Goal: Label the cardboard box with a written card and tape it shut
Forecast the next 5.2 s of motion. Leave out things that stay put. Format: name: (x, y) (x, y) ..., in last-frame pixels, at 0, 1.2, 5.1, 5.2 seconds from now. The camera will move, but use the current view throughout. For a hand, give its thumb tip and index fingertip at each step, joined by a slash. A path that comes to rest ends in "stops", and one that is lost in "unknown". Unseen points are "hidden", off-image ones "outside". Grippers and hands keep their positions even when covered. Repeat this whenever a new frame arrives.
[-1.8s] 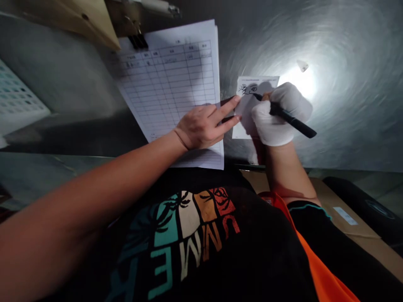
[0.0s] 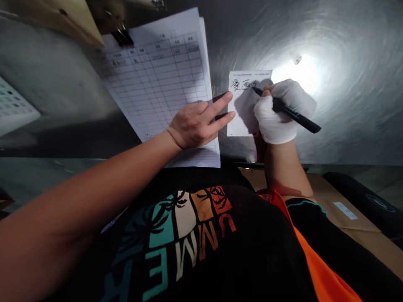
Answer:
black marker: (287, 110) (299, 110) hidden (305, 119)
right hand: (261, 92)/(261, 96) (272, 91)/(274, 95) unknown

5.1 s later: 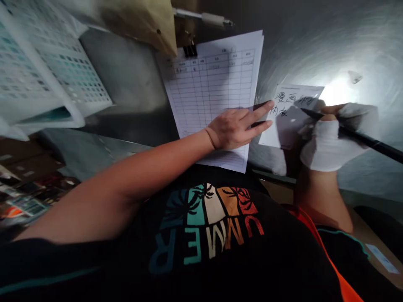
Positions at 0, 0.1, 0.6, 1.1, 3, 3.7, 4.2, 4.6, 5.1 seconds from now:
black marker: hidden (352, 143) (350, 139) (349, 142) hidden (316, 129) stops
left hand: (251, 131)/(270, 121) (250, 130)/(270, 122) (247, 128)/(268, 120) (243, 125)/(268, 118) (242, 123)/(263, 115) stops

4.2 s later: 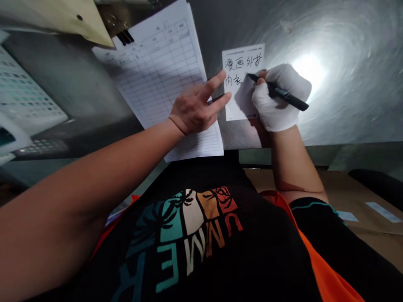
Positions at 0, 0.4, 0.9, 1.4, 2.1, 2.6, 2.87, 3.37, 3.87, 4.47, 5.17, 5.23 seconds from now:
black marker: (278, 91) (281, 92) (279, 95) (283, 96) (287, 97) (290, 112) (269, 112) (265, 103) (270, 101) (281, 106) (258, 120) (257, 122)
left hand: (211, 107)/(230, 95) (210, 106)/(229, 96) (211, 108)/(230, 96) (211, 109)/(229, 95) (210, 107)/(229, 96) (211, 107)/(230, 94) (211, 108)/(231, 87) stops

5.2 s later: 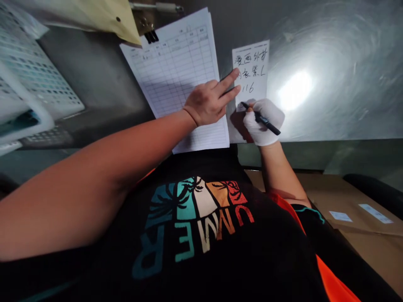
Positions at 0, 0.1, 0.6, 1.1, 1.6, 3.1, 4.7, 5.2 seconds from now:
black marker: (261, 118) (260, 119) (265, 121) (272, 123) (284, 121) hidden (214, 117) (211, 138)
left hand: (219, 105)/(237, 89) (219, 104)/(238, 88) (222, 104)/(237, 88) (218, 104)/(237, 89) (220, 105)/(236, 88) (226, 101)/(233, 94) (189, 120)/(198, 104) (193, 136)/(207, 127)
right hand: (246, 110)/(244, 111) (245, 111)/(243, 110) (251, 111)/(247, 110) (256, 110)/(253, 110) (271, 107)/(265, 106) unknown

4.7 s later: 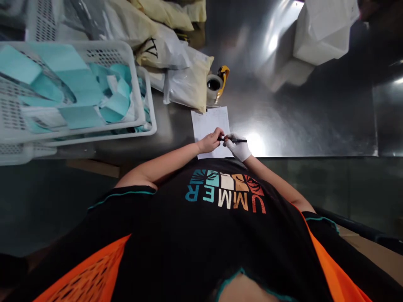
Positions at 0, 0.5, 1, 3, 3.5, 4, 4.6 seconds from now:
small white label card: (238, 132) (238, 132) (238, 132) (237, 174) (237, 165) (237, 149) (188, 156)
black marker: (234, 140) (231, 151) (218, 169) hidden (198, 131) (173, 124) (173, 124)
left hand: (216, 143)/(222, 137) (218, 151)/(223, 148) (212, 169)/(215, 169) unknown
right hand: (223, 140)/(226, 140) (227, 158)/(230, 155) (220, 171)/(218, 171) (239, 176)/(237, 177) unknown

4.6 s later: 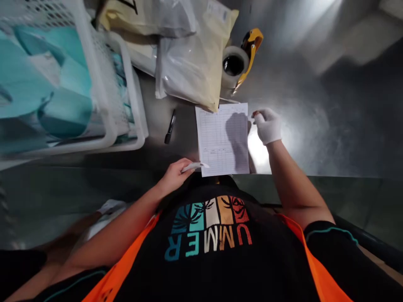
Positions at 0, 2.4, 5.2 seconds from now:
small white label card: (192, 167) (330, 182) (359, 272)
clipped stack of paper forms: (223, 139) (313, 141) (321, 240)
white pen: (229, 101) outside outside
left hand: (193, 168)/(193, 169) (303, 179)/(282, 158) (336, 256)/(323, 241)
right hand: (254, 112)/(251, 114) outside (361, 295)/(366, 282)

